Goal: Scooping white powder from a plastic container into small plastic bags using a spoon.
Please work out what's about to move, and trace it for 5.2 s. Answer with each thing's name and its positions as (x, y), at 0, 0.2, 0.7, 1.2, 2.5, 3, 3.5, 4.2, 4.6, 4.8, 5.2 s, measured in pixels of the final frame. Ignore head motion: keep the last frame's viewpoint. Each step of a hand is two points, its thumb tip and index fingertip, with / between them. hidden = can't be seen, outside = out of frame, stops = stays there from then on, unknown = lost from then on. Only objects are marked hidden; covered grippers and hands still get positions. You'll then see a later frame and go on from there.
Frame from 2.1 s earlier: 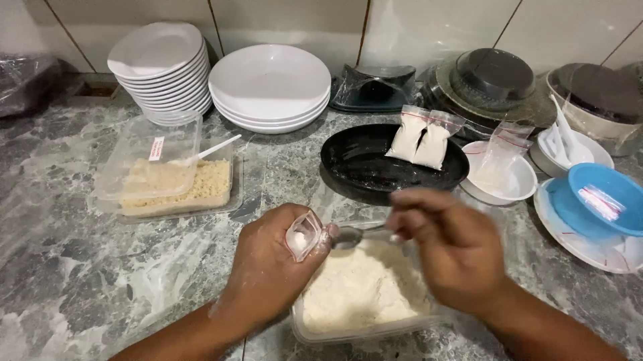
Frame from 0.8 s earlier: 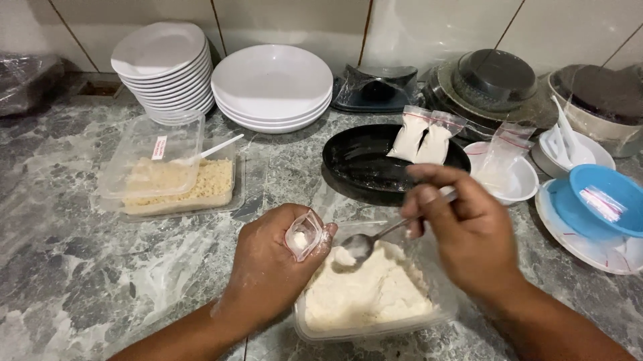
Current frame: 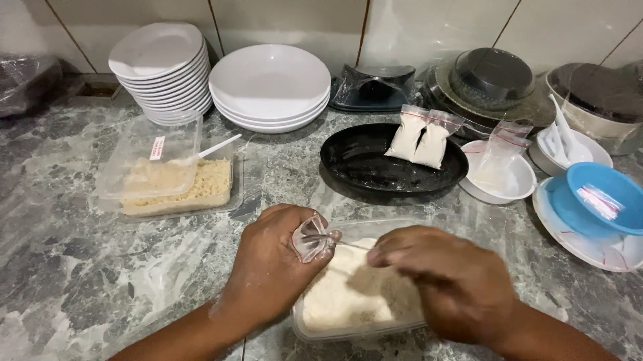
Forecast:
metal spoon: (352, 246) (397, 226) (348, 265) (341, 270) (363, 238) (360, 245) (361, 242) (413, 218) (394, 221) (360, 237) (347, 241)
right hand: (406, 266)/(387, 261) (480, 222)/(484, 196) (372, 255)/(356, 234) (365, 265)/(347, 249) (390, 238)/(368, 225) (375, 238)/(359, 214) (377, 234)/(362, 210) (457, 176)/(449, 152) (440, 211)/(434, 180) (395, 250)/(393, 216) (399, 259)/(377, 249)

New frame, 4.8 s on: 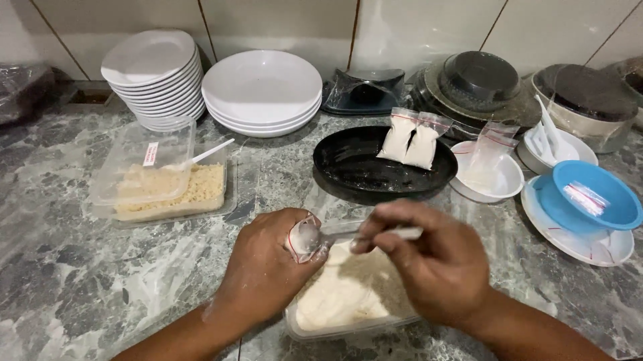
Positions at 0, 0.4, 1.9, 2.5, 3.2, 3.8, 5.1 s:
metal spoon: (350, 237) (336, 241) (382, 218) (367, 230) (375, 238) hidden (353, 251)
small clear zip bag with powder: (303, 240) (303, 242) (275, 224) (240, 212) (256, 204) (250, 200) (262, 180)
left hand: (322, 252)/(313, 238) (323, 251)/(313, 236) (310, 230)/(299, 217) (268, 187)/(262, 191) (294, 201)/(282, 200) (288, 197)/(272, 193) (290, 213)/(243, 148)
right hand: (383, 248)/(381, 215) (387, 257)/(366, 248) (443, 210)/(443, 184) (413, 217)/(405, 195) (378, 216)/(363, 186) (309, 246)/(299, 202) (273, 175)/(278, 183)

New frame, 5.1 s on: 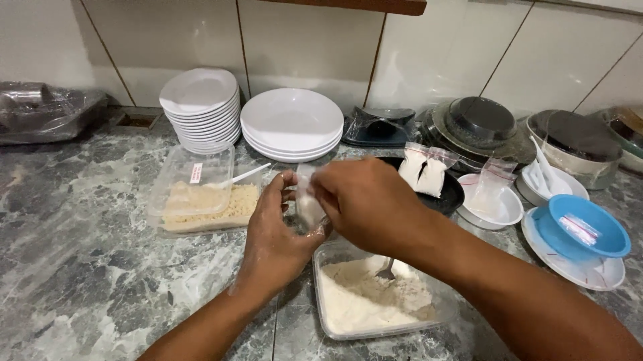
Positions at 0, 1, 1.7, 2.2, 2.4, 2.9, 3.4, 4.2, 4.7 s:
metal spoon: (391, 264) (391, 264) (402, 248) (408, 254) (406, 254) (399, 252) (393, 246) (376, 257) (385, 253)
small clear zip bag with powder: (308, 199) (299, 214) (319, 230) (321, 232) (321, 229) (323, 230) (320, 234) (325, 240) (324, 242)
left hand: (331, 227)/(291, 172) (327, 210)/(313, 213) (344, 230)/(334, 224) (346, 232)/(339, 226) (346, 232)/(339, 219) (347, 232)/(341, 227) (345, 236)/(332, 239) (343, 243)/(332, 231) (340, 246)/(328, 232)
right hand: (320, 194)/(323, 201) (391, 221)/(400, 183) (395, 231)/(387, 230) (406, 238)/(395, 234) (407, 237)/(396, 230) (415, 241)/(401, 232) (407, 251)/(401, 230) (383, 256)/(377, 251) (393, 250)/(388, 244)

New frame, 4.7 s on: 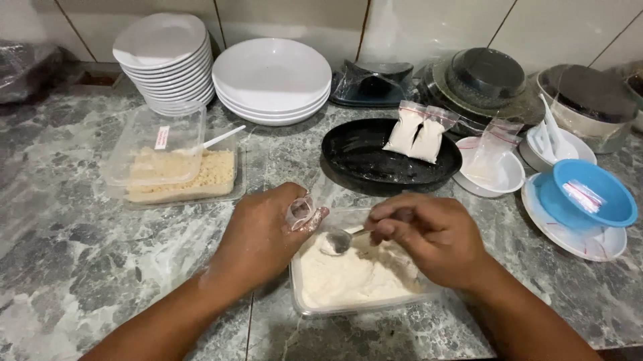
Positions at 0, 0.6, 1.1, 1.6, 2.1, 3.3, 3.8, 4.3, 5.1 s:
metal spoon: (362, 230) (371, 212) (345, 236) (355, 237) (378, 225) (379, 221) (363, 202) (386, 210) (369, 216)
small clear zip bag with powder: (301, 215) (313, 231) (312, 227) (311, 227) (310, 223) (306, 221) (310, 222) (305, 219) (305, 220)
left hand: (319, 218)/(306, 203) (325, 250)/(321, 216) (322, 246)/(314, 220) (325, 250)/(316, 226) (329, 237)/(315, 222) (318, 236)/(312, 218) (328, 230)/(311, 221) (320, 232)/(311, 213) (316, 234)/(310, 216)
right hand: (376, 223)/(371, 216) (409, 217)/(397, 205) (394, 249)/(379, 255) (405, 259)/(387, 258) (398, 222)/(385, 209) (403, 201)/(390, 189) (401, 190)/(390, 175) (422, 190)/(406, 183) (393, 195)/(380, 189)

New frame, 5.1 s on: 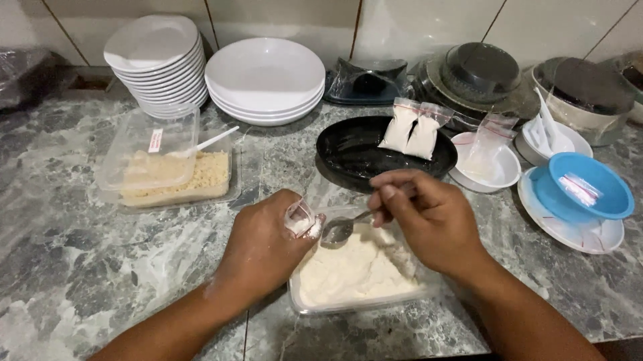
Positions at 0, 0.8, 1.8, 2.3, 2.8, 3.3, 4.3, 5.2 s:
metal spoon: (363, 216) (378, 218) (394, 206) (334, 227) (366, 221) (351, 230) (378, 200) (366, 244)
right hand: (387, 194)/(374, 188) (416, 193)/(397, 185) (429, 169)/(415, 166) (366, 249)/(353, 231) (418, 230)/(404, 224) (364, 228)/(350, 219) (414, 182)/(407, 171) (412, 284)/(397, 284)

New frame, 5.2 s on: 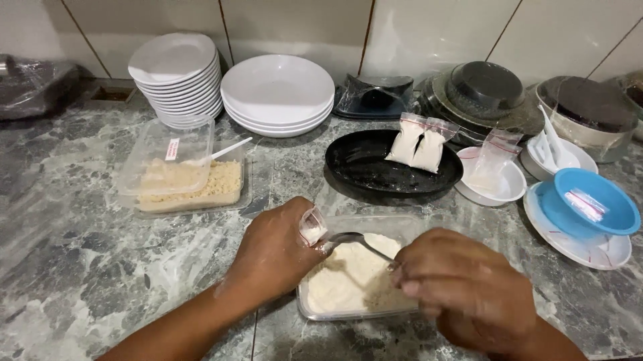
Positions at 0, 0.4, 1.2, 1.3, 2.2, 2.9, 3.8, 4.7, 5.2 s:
metal spoon: (374, 251) (349, 279) (363, 268) (351, 271) (347, 279) (383, 229) stops
small clear zip bag with powder: (312, 228) (307, 223) (304, 220) stops
left hand: (330, 245)/(314, 225) (339, 240)/(315, 231) (335, 244)/(317, 224) (336, 248)/(321, 218) (341, 244)/(309, 204) (332, 230)/(319, 211) (328, 217)/(310, 211) stops
right hand: (419, 289)/(405, 289) (351, 343)/(363, 319) (358, 322)/(365, 300) (352, 328)/(357, 306) (348, 335)/(351, 317) (389, 207)/(381, 205) (388, 196)/(397, 160) (395, 190)/(402, 162) (371, 223)/(364, 196)

